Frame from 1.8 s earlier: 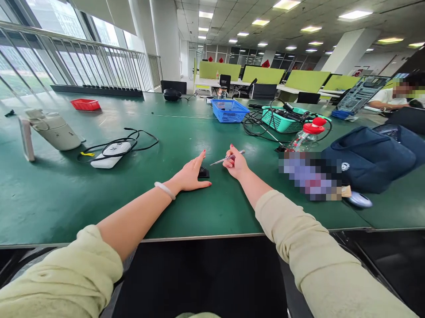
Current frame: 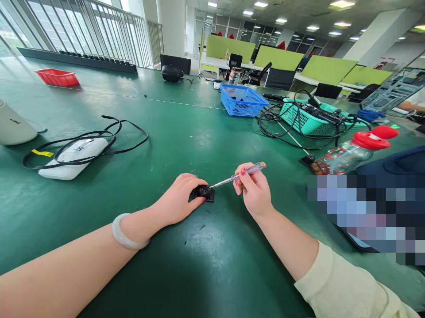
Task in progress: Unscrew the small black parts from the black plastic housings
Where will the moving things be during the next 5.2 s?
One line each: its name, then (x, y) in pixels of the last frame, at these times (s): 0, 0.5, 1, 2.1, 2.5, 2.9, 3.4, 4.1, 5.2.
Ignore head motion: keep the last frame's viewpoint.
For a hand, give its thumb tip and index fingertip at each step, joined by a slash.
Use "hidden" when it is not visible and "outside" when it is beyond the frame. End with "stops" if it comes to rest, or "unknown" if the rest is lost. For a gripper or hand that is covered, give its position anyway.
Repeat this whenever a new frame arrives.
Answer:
clear-handled screwdriver: (238, 177) (237, 177) (235, 173) (231, 176) (230, 178) (231, 186) (236, 184) (233, 186) (230, 186)
right hand: (240, 167)/(237, 175) (239, 169)/(235, 175) (234, 167)/(244, 153) (234, 167)/(241, 161) (236, 169)/(240, 162) (237, 167)/(239, 158) (235, 184)/(243, 170) (230, 187)/(237, 176) (220, 189)/(224, 181)

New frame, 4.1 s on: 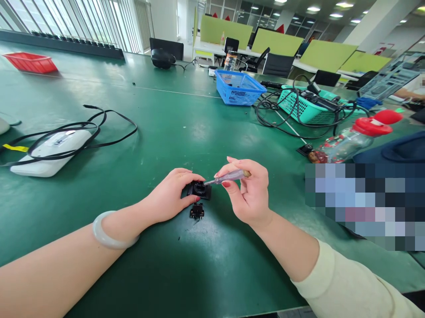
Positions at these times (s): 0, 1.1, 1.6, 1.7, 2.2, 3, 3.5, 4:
clear-handled screwdriver: (228, 178) (224, 178) (244, 180) (245, 179) (228, 175) (226, 171) (236, 165) (234, 169)
black plastic housing frame: (199, 191) (199, 186) (193, 174) (190, 172) (183, 178) (184, 178) hidden hidden
left hand: (199, 197)/(205, 182) (200, 194)/(203, 180) (191, 175)/(197, 167) (188, 173)/(193, 164) (191, 184)/(187, 159) (198, 180)/(190, 181) (212, 210)/(205, 206) (106, 208)/(91, 210)
right hand: (224, 179)/(232, 167) (214, 182)/(218, 173) (240, 183)/(252, 175) (244, 176)/(254, 170) (227, 166)/(230, 163) (231, 160)/(233, 154) (244, 151)/(245, 149) (242, 153)/(243, 149)

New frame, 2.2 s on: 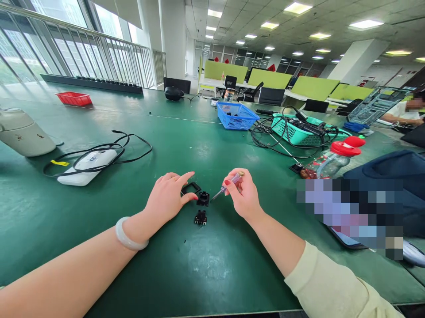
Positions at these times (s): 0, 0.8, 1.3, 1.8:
clear-handled screwdriver: (228, 185) (226, 183) (234, 179) (233, 182)
left hand: (197, 195)/(194, 173) (202, 192)/(196, 192) (215, 218)/(209, 214) (129, 211)/(116, 213)
right hand: (226, 178)/(229, 177) (229, 173)/(232, 169) (240, 167)/(242, 166) (238, 168)/(240, 166)

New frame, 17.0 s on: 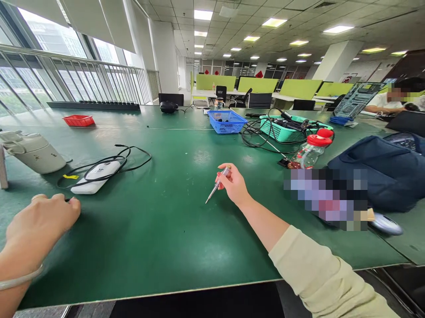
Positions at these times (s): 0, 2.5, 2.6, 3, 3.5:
clear-handled screwdriver: (217, 185) (217, 185) (217, 185) (217, 185) (225, 179)

